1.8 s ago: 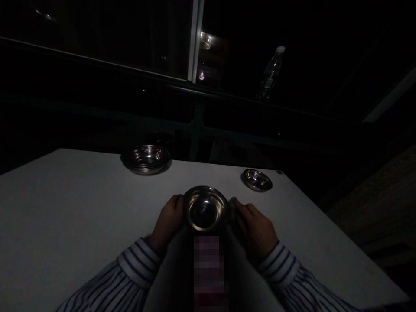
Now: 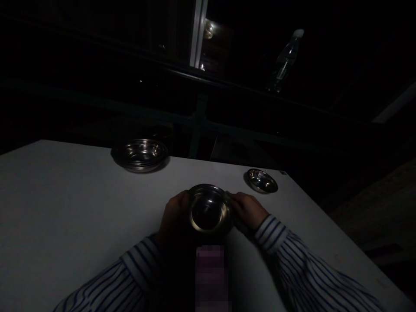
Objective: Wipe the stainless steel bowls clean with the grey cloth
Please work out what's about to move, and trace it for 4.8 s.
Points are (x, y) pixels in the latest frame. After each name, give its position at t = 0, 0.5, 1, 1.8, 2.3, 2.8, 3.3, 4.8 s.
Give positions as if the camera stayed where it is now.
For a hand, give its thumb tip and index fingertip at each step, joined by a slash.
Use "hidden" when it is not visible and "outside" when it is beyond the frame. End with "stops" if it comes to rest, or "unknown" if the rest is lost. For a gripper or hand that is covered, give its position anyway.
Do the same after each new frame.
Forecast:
stainless steel bowl: (209, 211) (209, 212) (210, 212) (205, 207) (198, 209) (199, 216) (205, 204) (205, 205)
grey cloth: (231, 206) (195, 187) (205, 185) (204, 182) (195, 180) (191, 190) (194, 197) (224, 213)
left hand: (193, 196)/(200, 200) (193, 196)/(198, 198) (192, 196)/(198, 200) (188, 190)/(194, 198) (180, 184)/(188, 199) (172, 179)/(183, 199) (178, 186)/(190, 195) (187, 195)/(193, 195)
right hand: (229, 200)/(223, 197) (198, 187)/(190, 185) (208, 187)/(200, 183) (207, 188)/(202, 186) (190, 193)/(186, 190) (185, 204)/(182, 204) (186, 221)/(183, 216) (205, 240)/(191, 229)

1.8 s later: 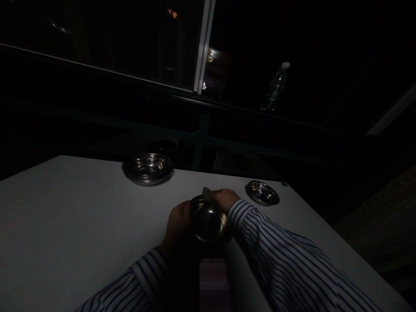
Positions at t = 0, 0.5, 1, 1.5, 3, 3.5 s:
stainless steel bowl: (209, 219) (202, 221) (204, 228) (209, 216) stops
grey cloth: (208, 194) (200, 192) (196, 202) (198, 209) (227, 225) (239, 215)
left hand: (193, 202)/(198, 210) (186, 196)/(192, 211) (179, 192)/(188, 211) (184, 198)/(195, 207) (192, 207)/(197, 208) (192, 207)/(197, 207)
right hand: (211, 200)/(205, 198) (194, 205)/(191, 202) (191, 216)/(187, 217) (191, 233)/(188, 228) (210, 253)/(196, 241) (235, 234)/(225, 227)

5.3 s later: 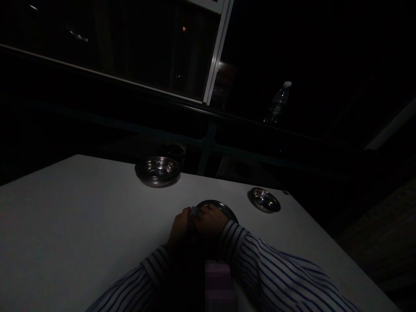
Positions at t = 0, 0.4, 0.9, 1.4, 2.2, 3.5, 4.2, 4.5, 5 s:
stainless steel bowl: (215, 219) (213, 224) (213, 224) (217, 225) (225, 228) (228, 218) (246, 205) (241, 189) (240, 184)
grey cloth: (194, 217) (197, 209) (215, 209) (232, 209) (264, 216) (260, 235) (260, 235) hidden hidden
right hand: (194, 225)/(193, 221) (197, 216)/(196, 215) unknown

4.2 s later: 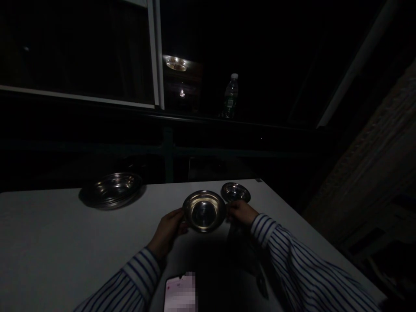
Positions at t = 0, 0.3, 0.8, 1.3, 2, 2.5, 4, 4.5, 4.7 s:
stainless steel bowl: (205, 211) (204, 193) (205, 187) stops
stainless steel bowl: (235, 192) (235, 192) (235, 192) (233, 193) (235, 194) (240, 189) (210, 181) (204, 184) (204, 187)
left hand: (187, 212)/(189, 209) (189, 196)/(190, 194) (191, 189)/(192, 189) (191, 187)/(190, 188) (229, 197)/(229, 200) (235, 191)/(235, 191) (197, 181)/(198, 182) (192, 183)/(195, 187) (192, 186)/(193, 192)
right hand: (227, 211)/(225, 216) (220, 196)/(219, 198) (218, 191)/(217, 194) (235, 185)/(231, 185) (249, 194)/(246, 197) (258, 188)/(255, 189) (229, 180)/(224, 181) (219, 180)/(215, 182) (219, 184)/(215, 185)

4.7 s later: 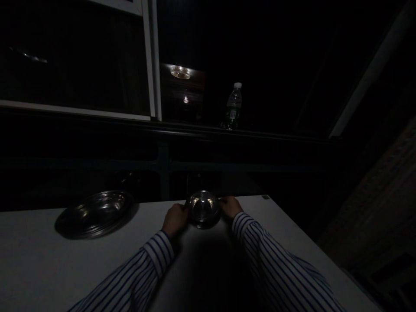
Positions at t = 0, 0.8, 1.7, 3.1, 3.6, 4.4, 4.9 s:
stainless steel bowl: (203, 207) (203, 211) (224, 212) (237, 217) stops
grey cloth: hidden hidden hidden (248, 278) (227, 273) (231, 285) (231, 285)
left hand: (189, 209)/(190, 215) (187, 207)/(184, 209) (210, 212)/(209, 219) (205, 237)/(204, 243) (152, 292)/(157, 288) outside outside
right hand: (220, 204)/(216, 206) (219, 208)/(219, 208) (242, 209)/(236, 211) (251, 284)/(245, 258) (232, 265)/(229, 247) outside outside

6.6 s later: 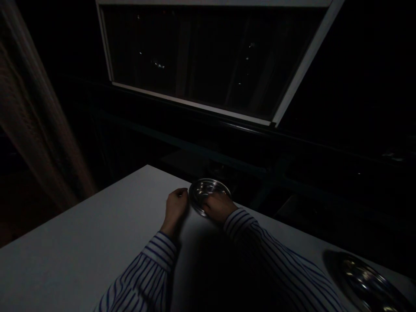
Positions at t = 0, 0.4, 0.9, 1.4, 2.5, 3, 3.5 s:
stainless steel bowl: (210, 194) (209, 194) (218, 189) (229, 195) (280, 283) (289, 285) (289, 285)
left hand: (186, 192)/(189, 190) (201, 188)/(202, 195) (202, 192)/(202, 188) (209, 191)/(209, 188) (257, 265)/(251, 250) (268, 254)/(255, 240) outside/(340, 298)
right hand: (203, 205)/(203, 205) (209, 198)/(207, 196) (212, 208)/(209, 204) (255, 198)/(247, 195) outside outside outside/(364, 310)

